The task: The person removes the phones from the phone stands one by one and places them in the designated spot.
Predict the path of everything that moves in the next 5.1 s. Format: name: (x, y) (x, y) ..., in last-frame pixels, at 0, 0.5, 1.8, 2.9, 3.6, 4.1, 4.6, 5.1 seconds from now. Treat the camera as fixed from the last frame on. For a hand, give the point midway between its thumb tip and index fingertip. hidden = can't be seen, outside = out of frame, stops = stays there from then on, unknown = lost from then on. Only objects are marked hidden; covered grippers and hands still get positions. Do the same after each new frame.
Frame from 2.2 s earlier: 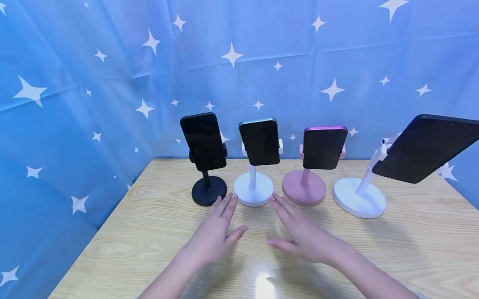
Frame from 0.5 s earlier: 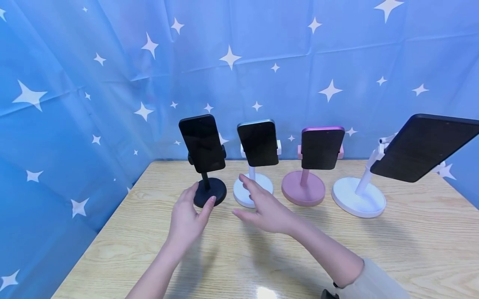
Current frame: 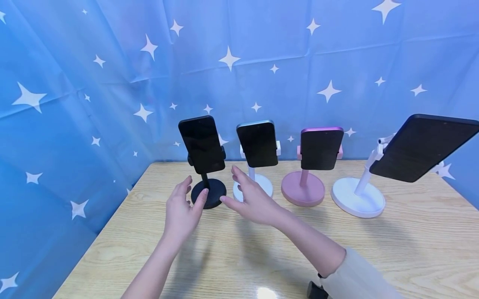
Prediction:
black smartphone: (202, 145) (202, 145) (201, 145) (200, 148) (198, 154) (205, 163) (218, 169) (242, 176)
black phone stand: (206, 183) (206, 183) (206, 183) (205, 185) (208, 190) (216, 202) (225, 212) (244, 220)
left hand: (204, 184) (201, 179) (200, 154) (200, 159) (200, 166) (207, 177) (217, 187) (239, 194)
right hand: (233, 181) (229, 170) (225, 150) (225, 151) (224, 160) (233, 170) (244, 178) (271, 187)

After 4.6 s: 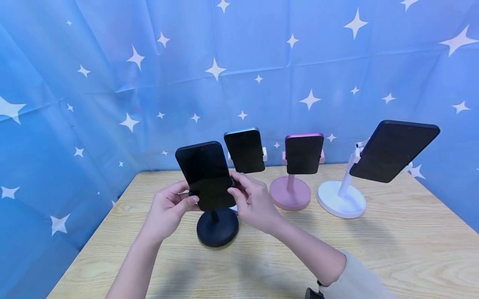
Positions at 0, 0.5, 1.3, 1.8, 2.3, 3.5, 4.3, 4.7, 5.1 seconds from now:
black smartphone: (207, 175) (230, 180) (279, 187) (297, 194) (304, 200) (302, 201) (299, 201) stops
black phone stand: (215, 217) (233, 224) (263, 232) (273, 235) stops
left hand: (206, 192) (228, 199) (272, 205) (288, 209) (293, 215) (303, 209) (299, 217) (294, 222) (294, 222)
right hand: (233, 183) (258, 190) (306, 197) (322, 208) (327, 214) (307, 192) (292, 180) stops

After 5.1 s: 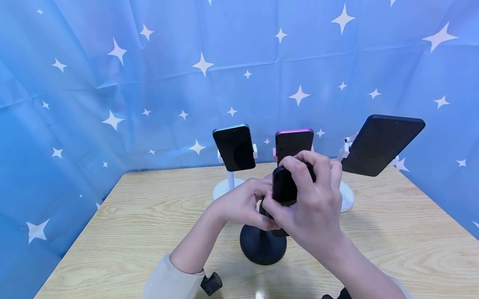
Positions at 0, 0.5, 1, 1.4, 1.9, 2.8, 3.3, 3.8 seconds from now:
black smartphone: (290, 198) (291, 196) (290, 196) (290, 195) (290, 195) (294, 201) (294, 204) (302, 214)
left hand: (286, 220) (290, 217) (287, 220) (285, 220) (286, 219) (293, 216) (294, 217) (295, 208)
right hand: (284, 177) (283, 176) (283, 176) (282, 176) (282, 175) (284, 180) (284, 186) (300, 199)

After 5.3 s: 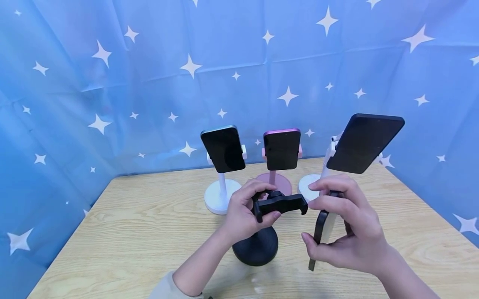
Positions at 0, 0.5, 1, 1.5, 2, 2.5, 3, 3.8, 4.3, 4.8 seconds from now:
black smartphone: hidden (329, 239) (327, 254) (322, 263) (322, 264) (322, 262) (323, 263) (318, 262) (311, 263) (309, 263)
black phone stand: (258, 233) (244, 229) (204, 225) (177, 205) (175, 191) (176, 187) (178, 188) (182, 185) stops
left hand: (283, 202) (260, 196) (216, 196) (186, 173) (180, 153) (185, 151) (191, 155) (189, 158) (188, 160) (186, 161)

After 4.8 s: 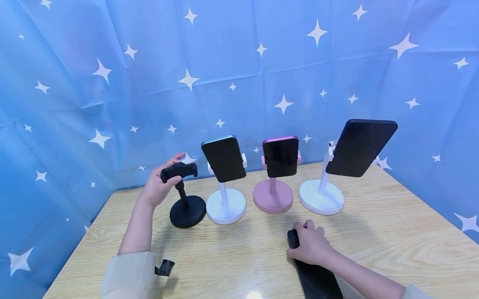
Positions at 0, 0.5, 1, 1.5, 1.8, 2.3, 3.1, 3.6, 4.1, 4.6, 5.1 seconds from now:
left hand: (187, 171) (186, 172) (185, 172) (185, 171) (185, 172) (185, 168) (212, 194) (224, 167) (223, 165) (224, 168) (224, 171)
right hand: (298, 241) (298, 241) (297, 241) (296, 242) (296, 244) (294, 244) (271, 214) (254, 168) (249, 157) (249, 163) (252, 165)

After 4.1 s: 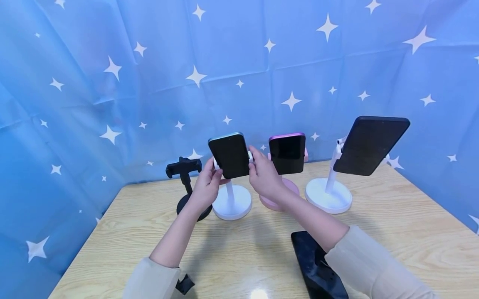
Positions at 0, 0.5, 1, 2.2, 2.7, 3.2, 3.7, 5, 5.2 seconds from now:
blue-edged smartphone: (230, 155) (232, 160) (234, 162) (271, 195) (279, 203) (279, 204) (279, 205) (266, 200) (264, 199)
white phone stand: (230, 189) (230, 191) (233, 197) (253, 231) (257, 236) stops
left hand: (229, 162) (230, 165) (230, 168) (260, 203) (267, 210) (267, 211) (268, 214) (273, 209) (270, 212)
right hand: (255, 154) (255, 160) (257, 163) (294, 198) (301, 209) (300, 207) (304, 209) (257, 190) (263, 187)

